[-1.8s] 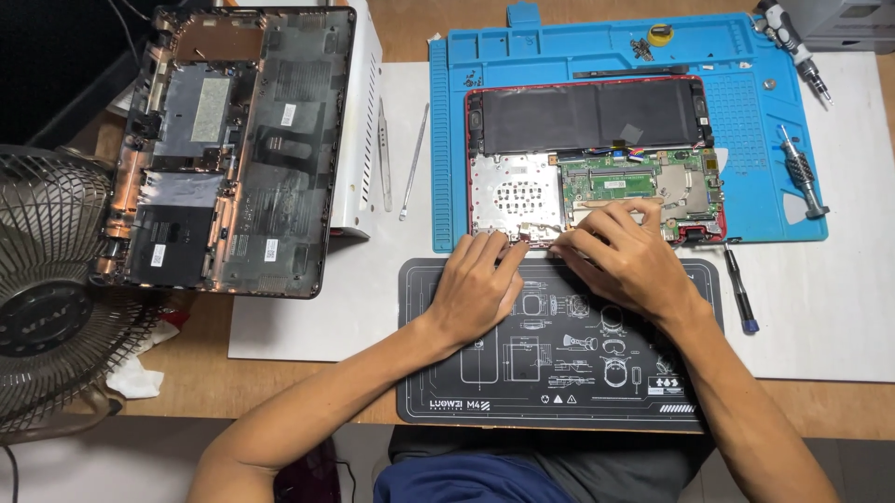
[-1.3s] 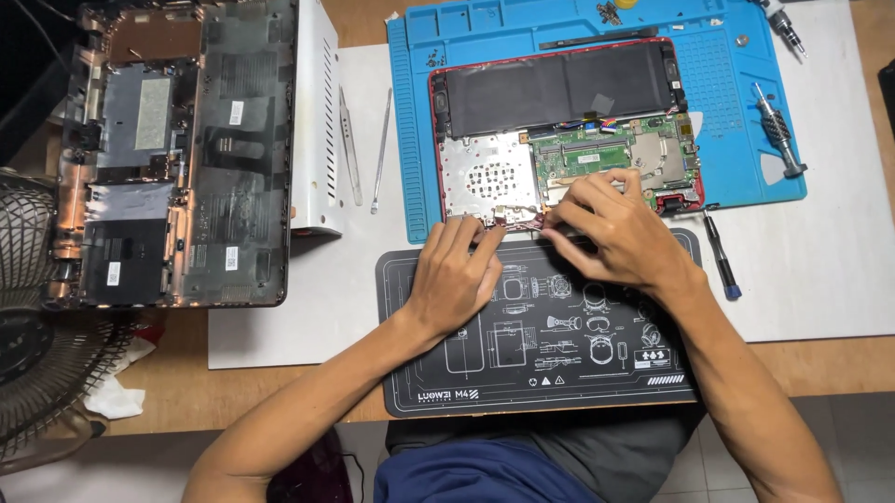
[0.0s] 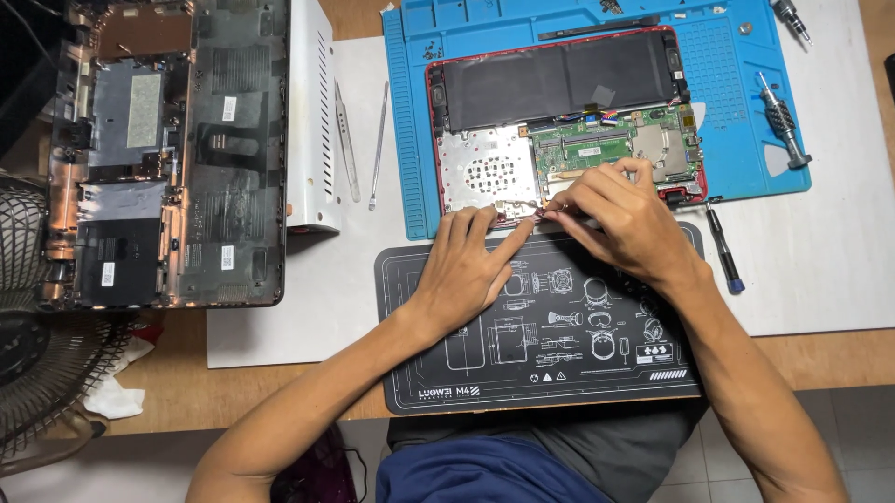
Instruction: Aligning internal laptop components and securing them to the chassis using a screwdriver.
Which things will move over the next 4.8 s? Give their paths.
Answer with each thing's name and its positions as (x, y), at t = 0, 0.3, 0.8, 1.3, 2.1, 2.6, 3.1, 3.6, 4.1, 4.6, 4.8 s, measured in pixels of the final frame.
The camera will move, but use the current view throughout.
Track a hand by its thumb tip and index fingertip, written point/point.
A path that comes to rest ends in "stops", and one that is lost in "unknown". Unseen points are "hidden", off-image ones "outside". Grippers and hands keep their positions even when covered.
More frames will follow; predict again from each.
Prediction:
left hand: (508, 256)/(530, 222) (507, 255)/(527, 222) (491, 237)/(508, 206) (499, 248)/(528, 214) (521, 265)/(555, 237) (524, 215)/(527, 210) (535, 211)/(531, 210) (540, 205)/(531, 203) (519, 205)/(541, 181) (517, 225)/(530, 210) (501, 219)/(507, 213)
right hand: (552, 209)/(559, 207) (546, 212)/(555, 216) (540, 214)/(546, 219) (539, 205)/(548, 214) (544, 206)/(538, 208) (544, 209)/(544, 216) (565, 196)/(568, 193) (564, 202)/(562, 201) (557, 211)/(542, 198) (552, 210)/(535, 202) (551, 205)/(539, 200)

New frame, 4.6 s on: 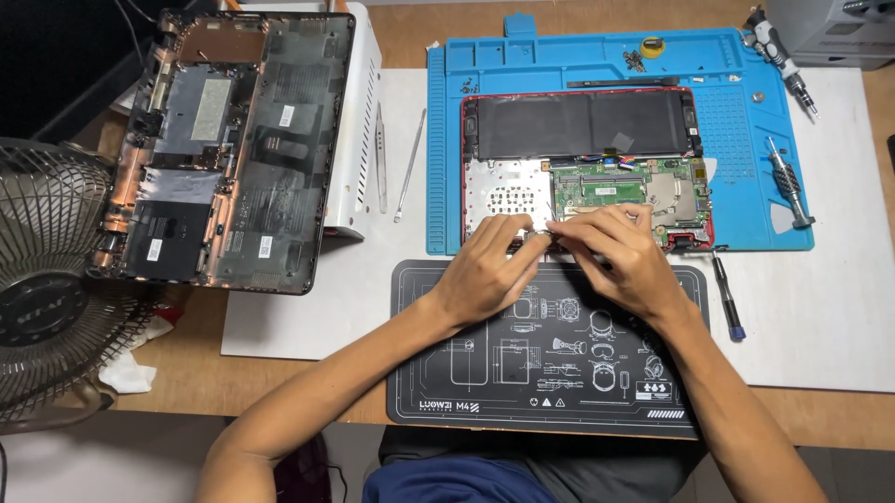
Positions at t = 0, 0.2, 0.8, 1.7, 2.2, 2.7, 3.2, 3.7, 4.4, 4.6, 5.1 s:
left hand: (533, 252)/(547, 239) (518, 245)/(524, 239) (517, 249)/(517, 252) (547, 222)/(559, 200) (555, 223)/(553, 221) (559, 216)/(570, 199) (562, 216)/(572, 197) (545, 221)/(561, 218) (537, 222)/(558, 218) stops
right hand: (567, 241)/(552, 231) (567, 236)/(556, 230) (569, 228)/(561, 223) (581, 233)/(578, 231) (573, 245)/(572, 245) stops

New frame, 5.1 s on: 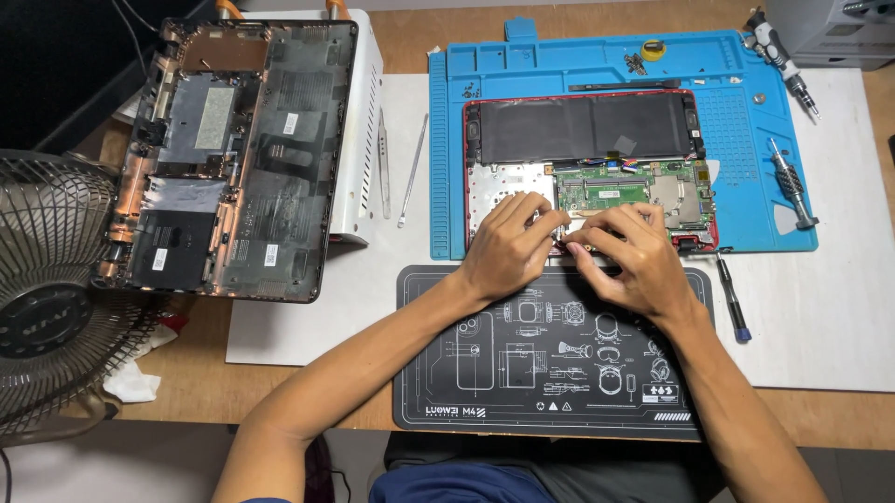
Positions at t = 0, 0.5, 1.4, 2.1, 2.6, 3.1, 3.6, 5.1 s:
open red laptop chassis with battery and motherboard: (589, 172) (589, 172) (589, 172) (589, 172) (589, 172) (589, 172) (589, 172) (576, 184)
left hand: (542, 227)/(567, 220) (543, 228)/(564, 221) (542, 225)/(565, 218) (545, 225)/(563, 218) (542, 223)/(563, 213) (541, 224)/(561, 219) (548, 226)/(562, 228) (589, 263)/(597, 248)
right hand: (574, 243)/(578, 247) (573, 244)/(576, 247) (573, 245)/(574, 249) (562, 252)/(566, 229) (561, 254)/(565, 232) (564, 247)/(566, 234) (578, 235)/(579, 234) (694, 265)/(701, 269)

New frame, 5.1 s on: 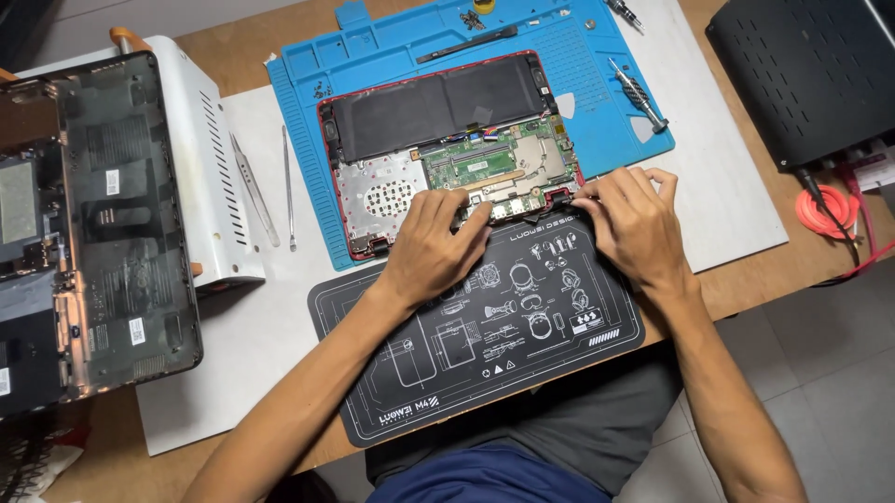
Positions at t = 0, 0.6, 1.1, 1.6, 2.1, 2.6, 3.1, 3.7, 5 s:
open red laptop chassis with battery and motherboard: (447, 154) (434, 166) stops
left hand: (483, 225)/(485, 209) (507, 238)/(503, 237) (523, 243)/(516, 244) (520, 247)/(519, 242) (516, 239)/(517, 235) (509, 234)/(510, 226) (503, 228)/(509, 218) (513, 246)/(525, 229) (509, 237)/(518, 222)
right hand: (576, 196)/(583, 198) (554, 222)/(560, 225) (551, 229)/(552, 186) (548, 220)/(556, 184) (541, 214)/(551, 188) (547, 195)/(556, 181) (521, 224)/(513, 206) (540, 220)/(534, 214) (533, 220)/(532, 216)

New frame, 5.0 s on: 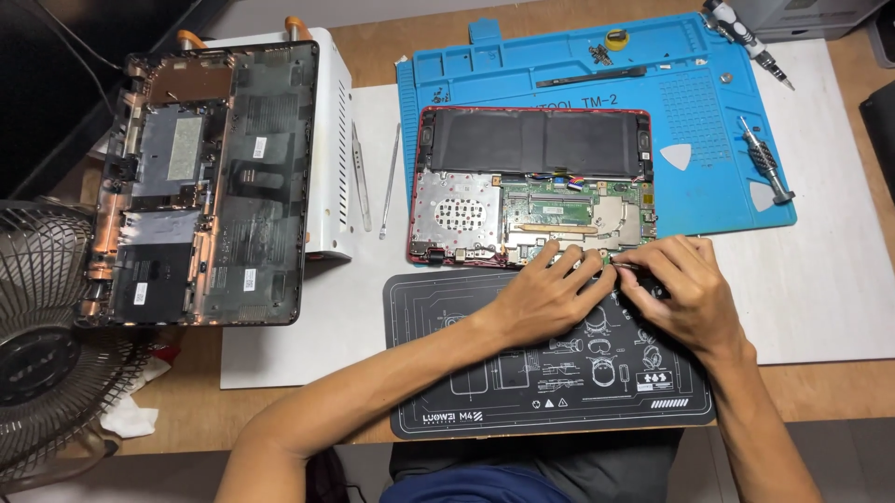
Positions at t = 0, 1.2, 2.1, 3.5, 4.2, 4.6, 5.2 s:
left hand: (595, 279)/(608, 266) (594, 278)/(606, 264) (591, 278)/(606, 261) (603, 287)/(623, 250) stops
right hand: (622, 267)/(623, 263) (632, 262)/(631, 257) (636, 257)/(620, 245) (641, 252)/(637, 249) (624, 278)/(636, 245) stops

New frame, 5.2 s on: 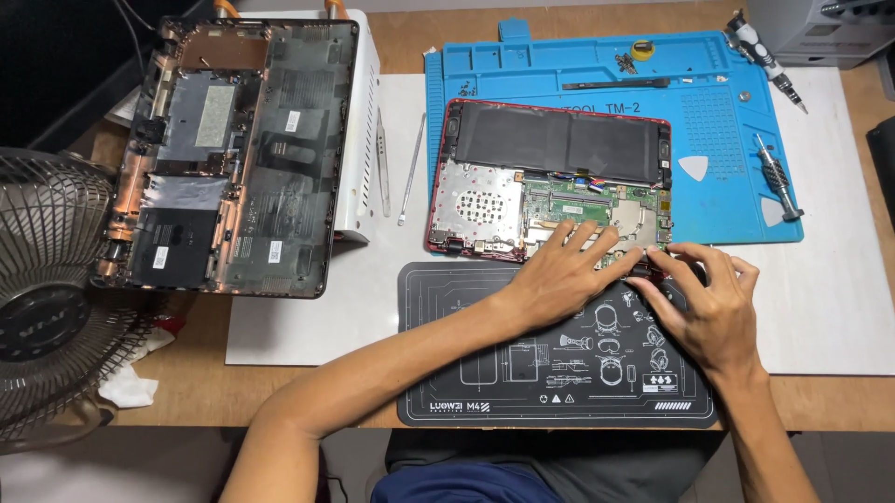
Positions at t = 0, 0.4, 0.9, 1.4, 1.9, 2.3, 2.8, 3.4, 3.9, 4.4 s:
black screwdriver with blue cap: hidden hidden hidden hidden hidden hidden hidden (726, 269) (745, 318) (832, 270)
left hand: (601, 265)/(638, 246) (606, 261)/(630, 245) (608, 258)/(631, 246) (609, 257)/(636, 238) (611, 260)/(637, 244) (599, 249)/(618, 236) (593, 254)/(611, 235) (596, 253)/(605, 228) (590, 256)/(601, 228) (551, 173)/(557, 163)
right hand: (634, 282)/(653, 252) (625, 283)/(658, 239) (629, 285)/(685, 247) (637, 278)/(695, 249) (650, 257)/(699, 235) (657, 260)/(691, 247) (682, 260)/(694, 242) (724, 294)/(736, 284) (765, 363)/(766, 357) (884, 299)/(866, 249)

